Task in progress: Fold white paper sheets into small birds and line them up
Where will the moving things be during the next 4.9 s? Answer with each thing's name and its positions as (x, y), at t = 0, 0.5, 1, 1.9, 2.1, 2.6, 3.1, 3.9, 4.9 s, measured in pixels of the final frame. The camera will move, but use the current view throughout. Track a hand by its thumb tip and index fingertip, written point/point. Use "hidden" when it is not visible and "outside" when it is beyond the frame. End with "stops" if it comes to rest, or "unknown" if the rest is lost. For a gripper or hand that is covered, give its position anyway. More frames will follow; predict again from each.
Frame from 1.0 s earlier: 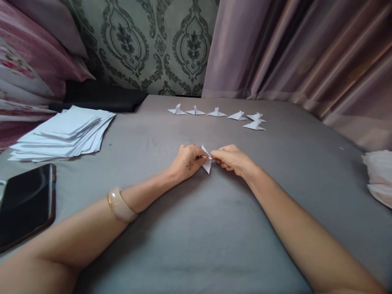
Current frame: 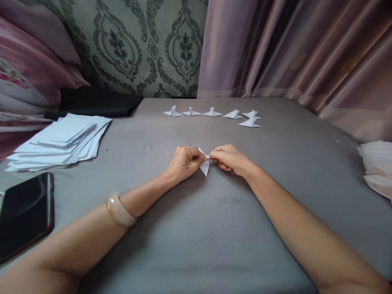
white folded paper bird: (205, 163) (205, 163) (203, 155) (228, 119) (229, 121) (227, 122) (229, 123) (225, 121) (225, 121)
left hand: (204, 158)/(207, 162) (205, 155)/(206, 159) (200, 158)/(196, 155) (223, 119)/(220, 120) (223, 122)/(220, 122) (222, 124)/(219, 126) (226, 122)/(218, 126) unknown
right hand: (210, 157)/(215, 159) (208, 156)/(206, 155) (214, 154)/(212, 151) (216, 162)/(214, 156) (217, 159)/(214, 156) (218, 157)/(213, 154) (217, 159)/(213, 153) (219, 157)/(216, 154) (217, 155)/(215, 153)

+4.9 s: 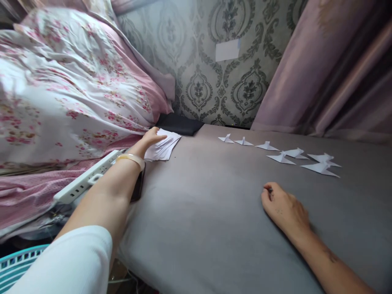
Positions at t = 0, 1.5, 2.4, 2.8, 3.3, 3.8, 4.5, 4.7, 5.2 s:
small white square paper sheet: (160, 136) (158, 130) (282, 192) (270, 186) (271, 183) (264, 184) (261, 186) stops
left hand: (167, 136)/(161, 130) (154, 134)/(154, 134) (253, 182)/(256, 182) (248, 175)/(246, 180) (238, 193)/(253, 175) (243, 187)/(245, 189) (243, 185)/(235, 189) (242, 185)/(235, 183) (243, 200)/(246, 201)
right hand: (268, 192)/(265, 190) (269, 194)/(263, 190) (273, 181)/(269, 183) (273, 181)/(268, 190) (275, 189)/(270, 182) (270, 199)/(266, 187) (269, 193)/(274, 202) (269, 194)/(276, 201) (265, 201)/(253, 197)

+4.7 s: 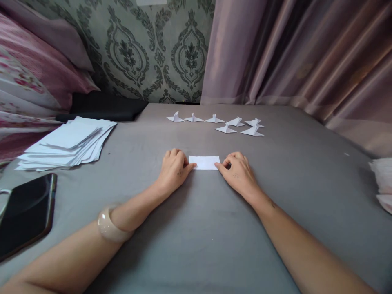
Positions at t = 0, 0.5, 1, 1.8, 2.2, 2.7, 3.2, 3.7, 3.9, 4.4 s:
small white square paper sheet: (204, 163) (204, 162) (204, 163) (209, 153) (210, 159) (203, 159) (208, 156) (208, 158) (210, 162) (205, 165)
left hand: (194, 164)/(188, 163) (195, 178)/(199, 177) (192, 180)/(187, 185) (200, 154)/(201, 157) (207, 158)/(207, 159) (202, 160)/(200, 159) (203, 162)/(207, 158) (208, 161)/(211, 160) (209, 163)/(213, 162) (206, 158)/(209, 162)
right hand: (218, 164)/(223, 169) (214, 173)/(204, 172) (222, 171)/(215, 175) (230, 150)/(226, 150) (212, 159)/(212, 157) (216, 170)/(204, 163) (212, 162)/(212, 165) (213, 160)/(215, 162) (215, 158)/(222, 149) (209, 162)/(212, 155)

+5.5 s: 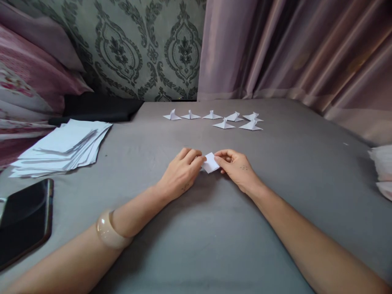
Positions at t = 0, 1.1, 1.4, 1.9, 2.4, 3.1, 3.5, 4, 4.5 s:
left hand: (198, 167)/(206, 163) (203, 164)/(199, 168) (204, 165)/(198, 168) (205, 165)/(197, 168) (204, 166)/(210, 170) (193, 169)/(203, 171) (189, 165)/(198, 168) (192, 164)/(201, 165) (201, 167)/(202, 167)
right hand: (214, 158)/(214, 157) (214, 167)/(219, 173) (214, 167)/(218, 173) (214, 168)/(218, 174) (219, 170)/(223, 170) (213, 168)/(214, 167) (212, 169)/(212, 164) (215, 165)/(210, 167) (211, 169)/(214, 167)

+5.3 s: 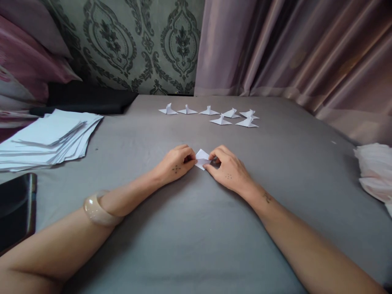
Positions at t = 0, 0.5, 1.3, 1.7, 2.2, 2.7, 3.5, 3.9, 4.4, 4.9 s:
small white square paper sheet: (202, 159) (202, 160) (201, 152) (197, 150) (197, 149) (204, 157) (190, 156) (191, 154) stops
left hand: (195, 161)/(194, 162) (195, 161)/(193, 162) (203, 163)/(203, 145) (190, 150)/(199, 142) (188, 154)/(200, 143) (199, 153)/(197, 149) (185, 152)/(183, 137) (195, 171)/(191, 163) (193, 161)/(186, 167) (187, 169)/(187, 174)
right hand: (206, 165)/(210, 162) (207, 165)/(208, 161) (211, 148)/(202, 151) (205, 154)/(201, 147) (205, 157)/(210, 159) (215, 146)/(219, 145) (201, 171)/(199, 167) (204, 167)/(202, 167) (205, 166)/(204, 169) (206, 166)/(202, 166)

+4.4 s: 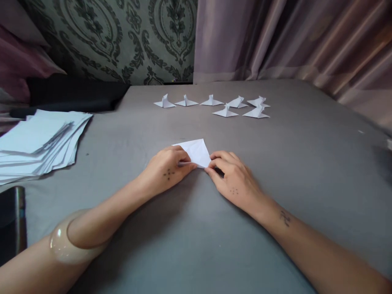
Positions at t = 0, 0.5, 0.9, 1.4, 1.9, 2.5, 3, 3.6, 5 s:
left hand: (195, 165)/(188, 170) (189, 174)/(190, 178) (196, 169)/(191, 177) (196, 163)/(192, 169) (196, 164)/(190, 170) (196, 165)/(191, 168) (179, 166)/(190, 169) (190, 167)/(194, 165) (195, 171)/(201, 171)
right hand: (210, 169)/(209, 172) (211, 169)/(206, 169) (212, 168)/(208, 168) (211, 164)/(211, 167) (212, 166)/(215, 167) (212, 166)/(204, 167) (215, 175)/(197, 169) (216, 175)/(196, 168) (214, 163)/(213, 169)

